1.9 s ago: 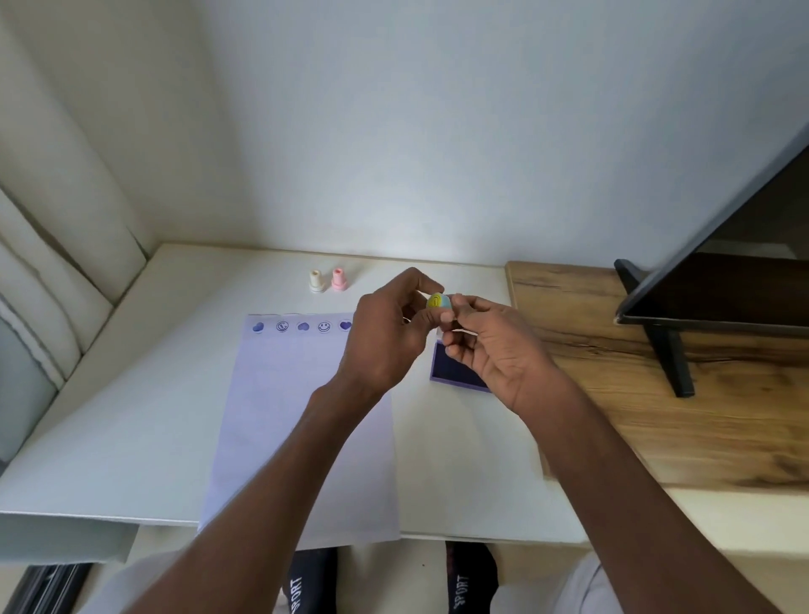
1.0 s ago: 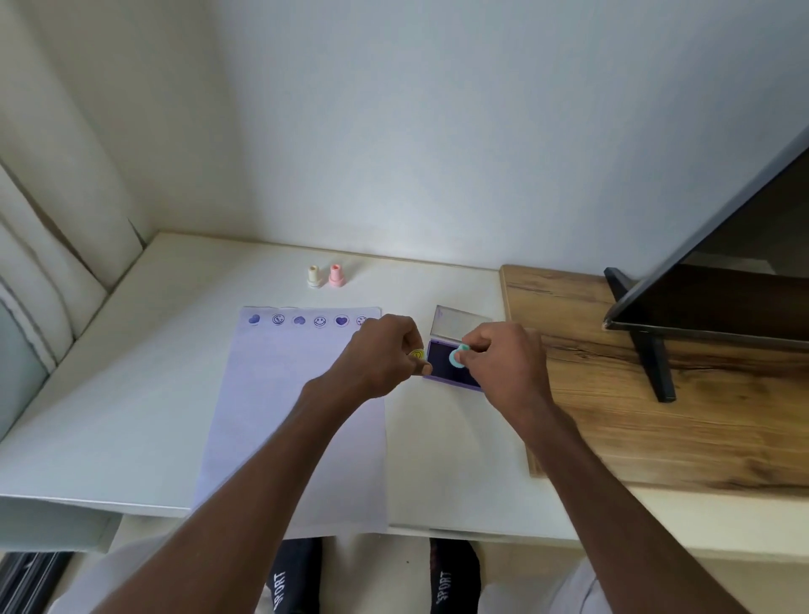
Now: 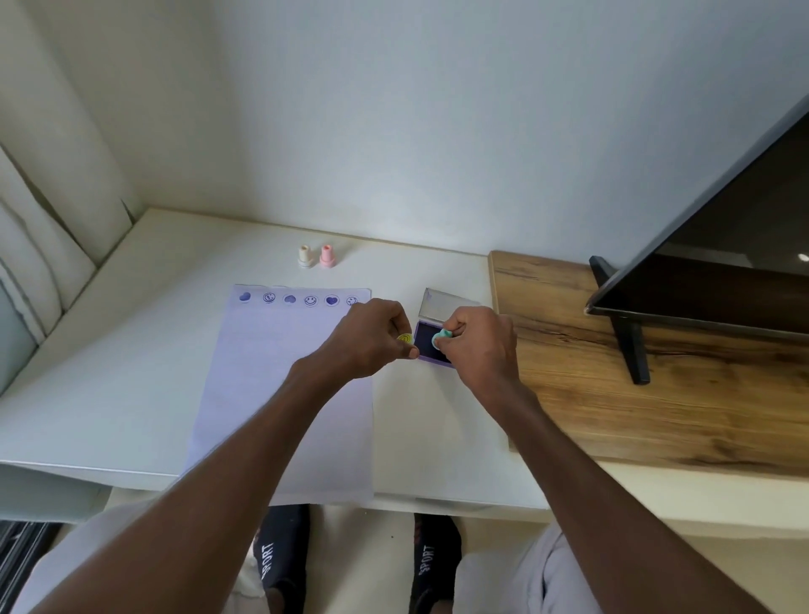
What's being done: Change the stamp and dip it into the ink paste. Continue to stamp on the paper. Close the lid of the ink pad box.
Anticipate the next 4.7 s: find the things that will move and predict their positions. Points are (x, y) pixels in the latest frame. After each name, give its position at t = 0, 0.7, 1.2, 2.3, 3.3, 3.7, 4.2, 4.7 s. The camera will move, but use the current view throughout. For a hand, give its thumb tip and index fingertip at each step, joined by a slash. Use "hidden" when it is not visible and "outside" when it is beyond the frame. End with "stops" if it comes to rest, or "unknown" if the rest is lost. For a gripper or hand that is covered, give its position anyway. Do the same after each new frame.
teal stamp: (441, 338) (395, 272) (292, 302) (225, 328) (354, 282) (393, 279) stops
yellow and teal stamp cap: (406, 339) hidden hidden hidden hidden hidden (387, 287) (382, 287)
left hand: (419, 351)/(404, 333) (312, 372)/(294, 328) (230, 343)/(197, 317) (224, 350)/(162, 321) (263, 287)/(274, 271) (368, 268)/(375, 270) (385, 275)/(385, 278) (378, 279)/(378, 275)
right hand: (439, 340)/(448, 329) (399, 276)/(386, 275) (298, 298)/(300, 293) (234, 334)/(228, 320) (356, 293)/(353, 292) (402, 283)/(401, 277) (398, 279)/(401, 266) (392, 278)/(399, 273)

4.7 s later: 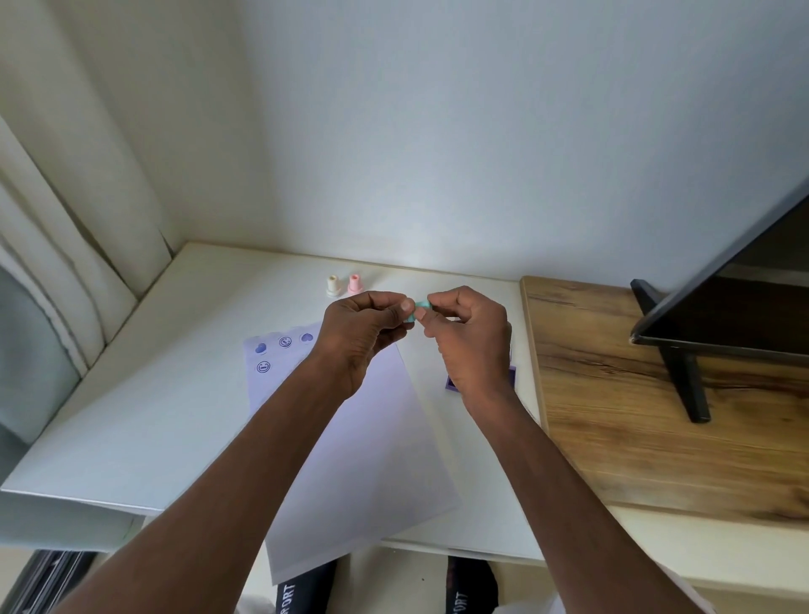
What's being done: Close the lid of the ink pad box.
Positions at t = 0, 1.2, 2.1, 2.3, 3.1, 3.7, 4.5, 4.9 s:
teal stamp: (421, 308) (411, 317) (407, 319) (412, 311) (389, 289) stops
translucent ink pad lid: (498, 339) (498, 339) (498, 339) (498, 339) (498, 339) (476, 333) (465, 337) (461, 345)
left hand: (407, 310)/(406, 305) (408, 308)/(402, 317) (399, 316)/(396, 326) (386, 337)/(372, 328) (399, 352)/(386, 321) (481, 399)/(472, 342) (440, 299)/(442, 341) (439, 330)/(433, 348)
right hand: (421, 309)/(428, 303) (418, 311)/(409, 307) (401, 331)/(402, 312) (413, 313)/(414, 302) (434, 296)/(439, 274) (488, 349)/(490, 315) (464, 348)/(467, 327) (459, 371)/(465, 325)

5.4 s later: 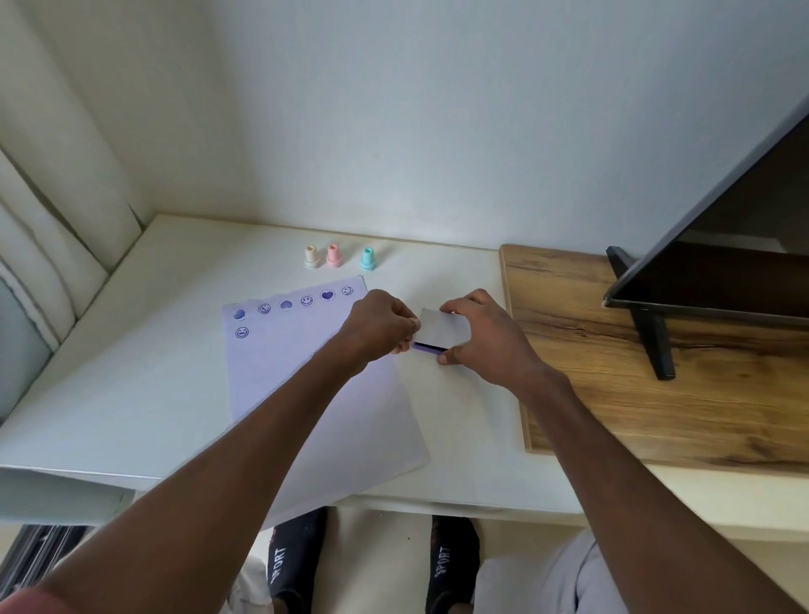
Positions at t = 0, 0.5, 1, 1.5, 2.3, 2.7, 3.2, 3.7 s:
purple ink pad: (435, 347) (435, 347) (440, 355) (447, 355) (447, 352) (448, 349) (425, 293) (432, 293)
translucent ink pad lid: (442, 328) (441, 333) (443, 337) (447, 337) (448, 337) (449, 334) (426, 279) (433, 280)
left hand: (409, 326)/(411, 334) (415, 343)/(414, 330) (422, 349)/(423, 313) (416, 353)/(420, 326) (417, 356)/(415, 334) (405, 345)/(415, 321) (385, 321)/(387, 299) (386, 332)/(384, 301)
right hand: (438, 358)/(446, 307) (443, 359)/(445, 309) (448, 362)/(448, 314) (452, 341)/(470, 313) (467, 360)/(459, 315) (468, 351)/(459, 322) (449, 305)/(441, 281) (456, 305)/(454, 268)

